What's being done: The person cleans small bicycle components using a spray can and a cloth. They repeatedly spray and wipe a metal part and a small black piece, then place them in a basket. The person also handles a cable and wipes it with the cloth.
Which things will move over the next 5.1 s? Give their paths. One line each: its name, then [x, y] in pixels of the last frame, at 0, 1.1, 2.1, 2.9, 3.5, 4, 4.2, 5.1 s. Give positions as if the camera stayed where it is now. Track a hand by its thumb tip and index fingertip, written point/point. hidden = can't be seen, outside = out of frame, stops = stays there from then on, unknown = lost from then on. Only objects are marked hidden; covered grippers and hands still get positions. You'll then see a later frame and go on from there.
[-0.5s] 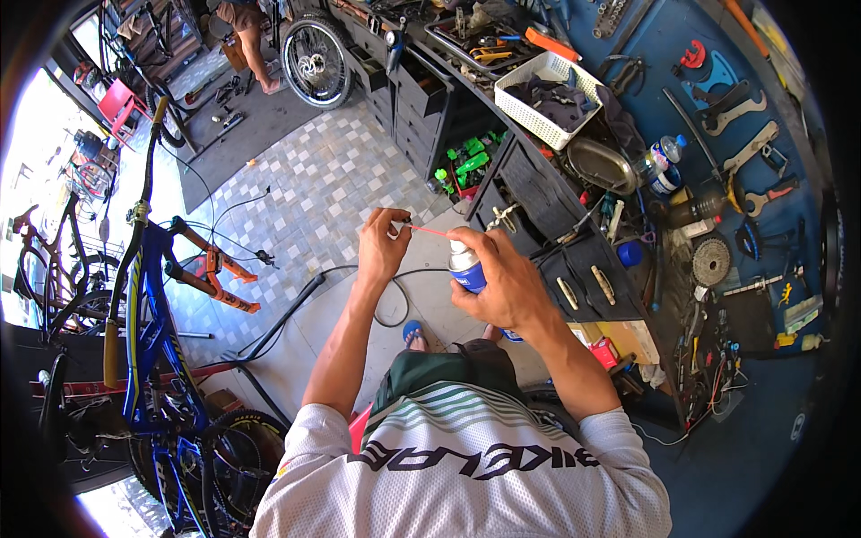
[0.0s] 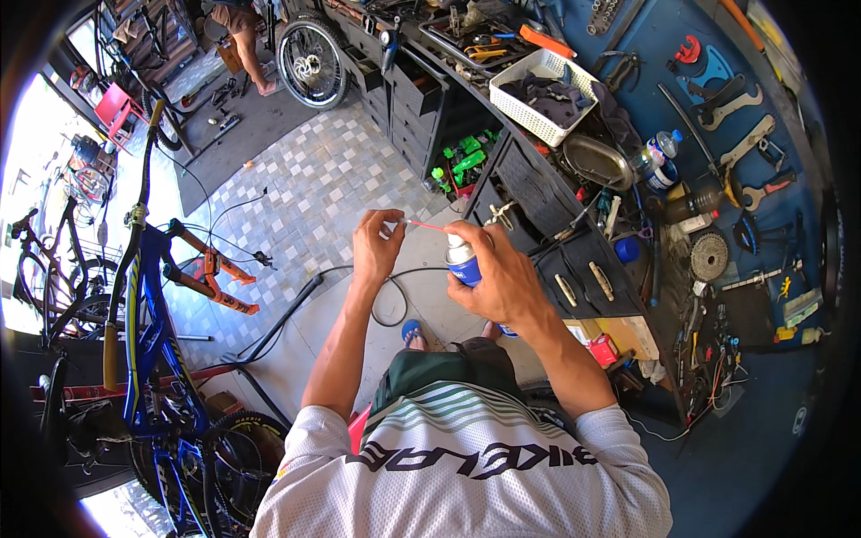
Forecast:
blue spray can with red straw: [464, 265] [446, 263] [436, 267] [441, 265] [630, 307] [693, 331] [689, 319] [690, 316]
left hand: [402, 224]/[398, 216] [396, 222]/[390, 215] [374, 215]/[380, 216] [389, 229]/[387, 215] [348, 272]/[347, 274] [405, 236]/[402, 233] [416, 230]/[412, 227] [376, 286]/[372, 288]
right hand: [459, 276]/[455, 222] [443, 276]/[436, 221] [432, 282]/[424, 229] [438, 279]/[432, 224] [618, 303]/[657, 297] [691, 321]/[712, 330] [687, 313]/[706, 317] [409, 200]/[407, 158]

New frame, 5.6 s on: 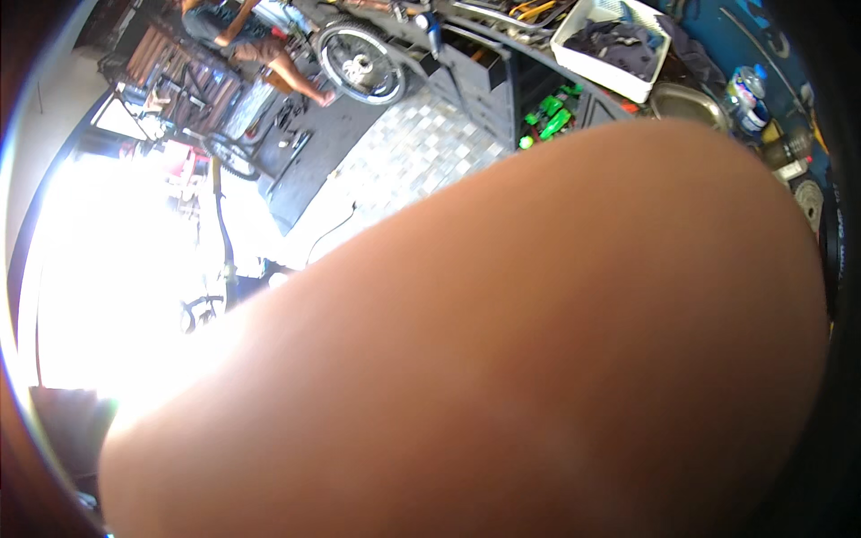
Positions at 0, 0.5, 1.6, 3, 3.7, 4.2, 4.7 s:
left hand: [480, 305]/[478, 306] [468, 310]/[466, 309] [504, 266]/[496, 264] [488, 277]/[483, 279] [494, 277]/[483, 280] [501, 277]/[490, 276] [509, 283]/[493, 288]
right hand: [343, 346]/[331, 311] [325, 329]/[321, 301] unknown

